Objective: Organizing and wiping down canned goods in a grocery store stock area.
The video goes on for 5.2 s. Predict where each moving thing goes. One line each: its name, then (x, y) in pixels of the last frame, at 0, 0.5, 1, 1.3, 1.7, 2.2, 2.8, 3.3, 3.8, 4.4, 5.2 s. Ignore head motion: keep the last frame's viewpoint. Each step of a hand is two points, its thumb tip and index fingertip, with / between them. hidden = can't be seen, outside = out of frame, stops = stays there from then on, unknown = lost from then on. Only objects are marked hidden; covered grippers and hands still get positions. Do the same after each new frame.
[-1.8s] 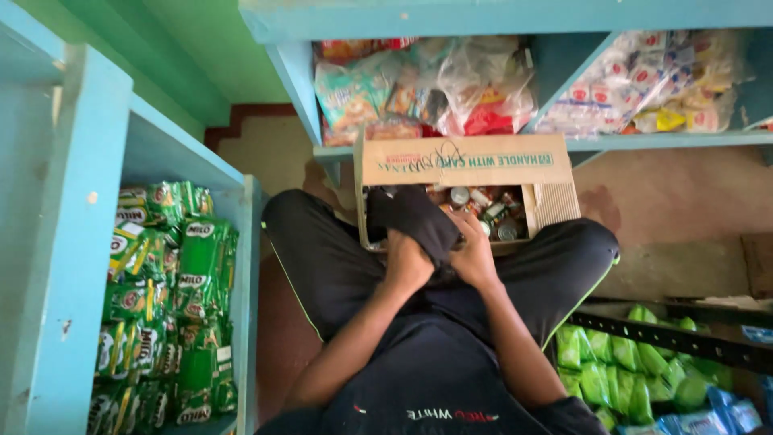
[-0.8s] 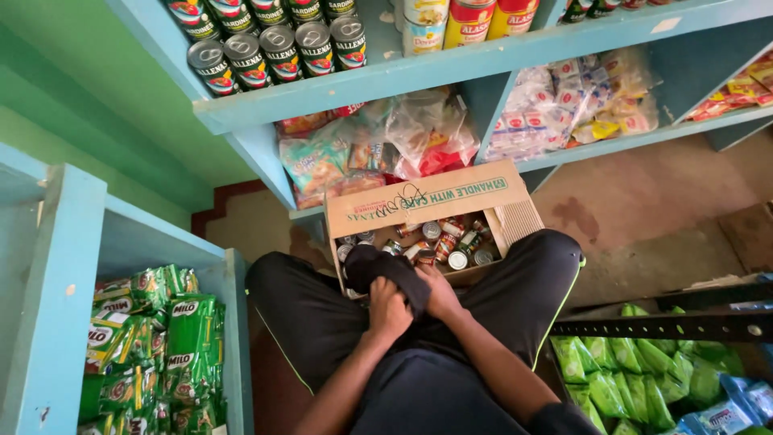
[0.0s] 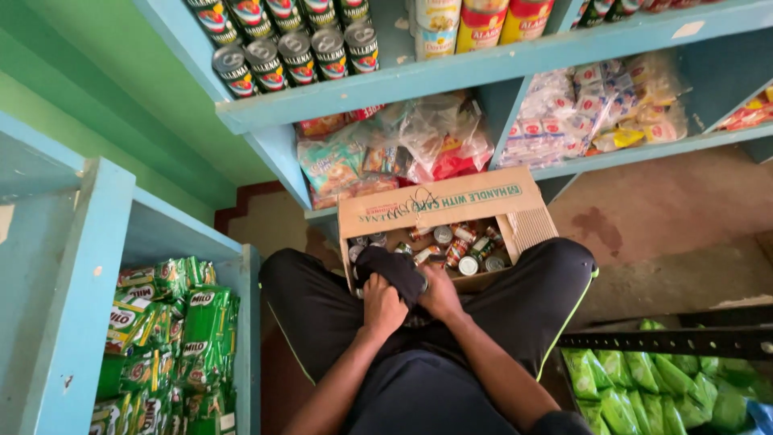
green sardine can: (420, 290) (425, 278) (430, 266) (430, 265) (411, 280) (417, 273) (413, 286) (423, 267) (436, 261) (415, 278) (418, 276)
left hand: (406, 295)/(400, 282) (419, 296)/(411, 284) (392, 266)/(401, 273) (395, 270)/(410, 268) (388, 267)/(401, 266) (395, 269)/(406, 271) (391, 274)/(399, 276) (397, 266)/(409, 264) (400, 272)/(408, 272) (396, 269)/(403, 272) (420, 274)/(416, 264)
right hand: (414, 289)/(416, 267) (416, 282)/(414, 266) (415, 273)/(434, 253) (430, 265)/(437, 250) (408, 290)/(410, 262) (412, 288)/(416, 250) (406, 306)/(404, 269) (417, 276)/(421, 258) (424, 268)/(431, 251) (406, 298)/(407, 262) (421, 280)/(418, 267)

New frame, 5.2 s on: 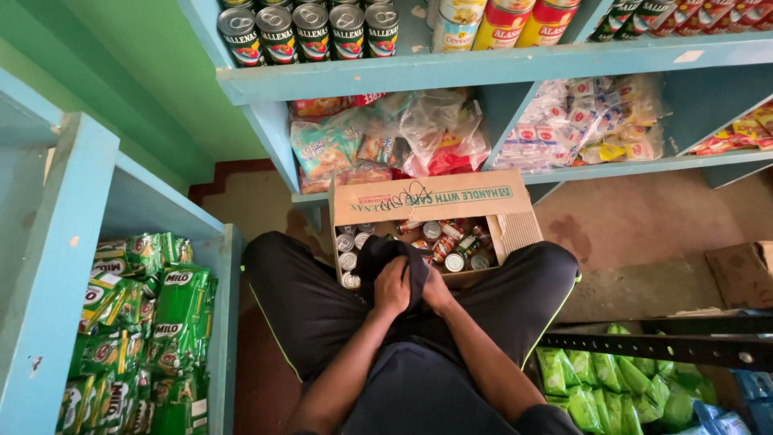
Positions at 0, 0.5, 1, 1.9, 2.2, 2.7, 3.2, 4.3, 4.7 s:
left hand: (410, 267)/(406, 256) (388, 258)/(401, 258) (390, 261)/(397, 265) (392, 259)/(400, 264) (390, 260)/(399, 260) (388, 256)/(397, 262) (388, 255)/(397, 261) (390, 258)/(398, 260) (396, 266)/(402, 268)
right hand: (409, 273)/(407, 260) (400, 286)/(408, 252) (404, 284)/(410, 251) (401, 282)/(412, 251) (397, 288)/(407, 252) (397, 289)/(407, 252) (398, 284)/(409, 248) (401, 282)/(419, 244) (408, 277)/(422, 243)

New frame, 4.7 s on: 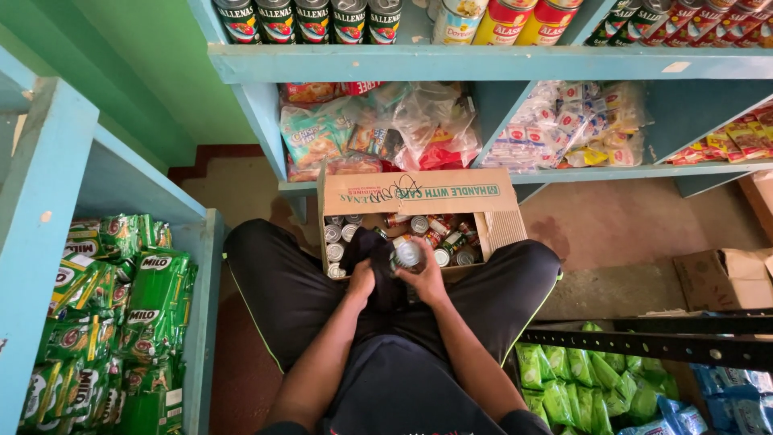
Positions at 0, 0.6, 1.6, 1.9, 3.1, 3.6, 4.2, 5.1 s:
green sardine can: (407, 255) (397, 262) (409, 275) (413, 279) (408, 268) (413, 251) (402, 254) (405, 252)
left hand: (383, 261)/(389, 263) (380, 255)/(385, 257) (417, 247)/(405, 243) (409, 246)/(403, 249) (394, 270)/(384, 264) (402, 274)/(402, 266) (380, 267)/(380, 274) (385, 267)/(392, 273)
right hand: (396, 272)/(410, 239) (387, 280)/(396, 251) (424, 248)/(405, 247) (418, 254)/(402, 255) (403, 260)/(395, 251) (408, 254)/(412, 239) (400, 264)/(411, 242) (411, 258)/(416, 236)

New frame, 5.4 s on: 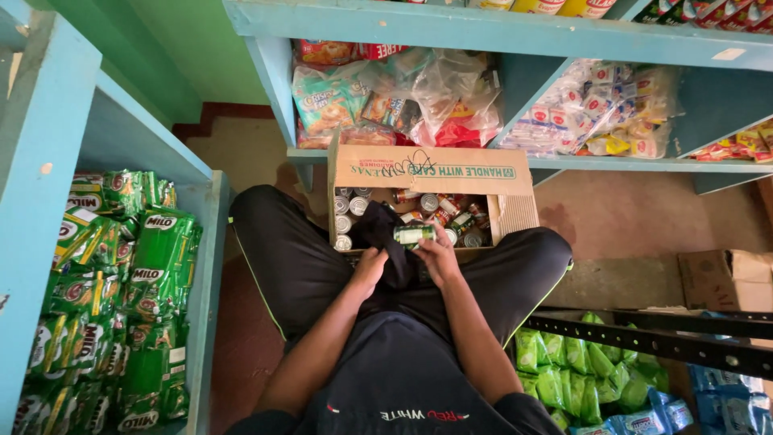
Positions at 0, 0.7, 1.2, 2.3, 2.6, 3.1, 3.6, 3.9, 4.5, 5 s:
black wiping cloth: (384, 237) (387, 234) (400, 236) (392, 249) stops
green sardine can: (414, 234) (414, 232) (424, 215) (472, 162) (477, 167) (479, 168) (484, 171) (486, 173) (460, 184) (457, 174)
left hand: (390, 246)/(391, 258) (386, 211)/(402, 223) (396, 196)/(400, 205) (380, 220)/(373, 234) stops
right hand: (421, 239)/(426, 220) (418, 236)/(413, 219) (434, 200)/(419, 196) (491, 140)/(449, 133) (492, 138)/(450, 136) (503, 139)/(459, 134) (506, 141)/(464, 138) (506, 142)/(465, 137) (464, 143)/(422, 156) (464, 140)/(423, 150)

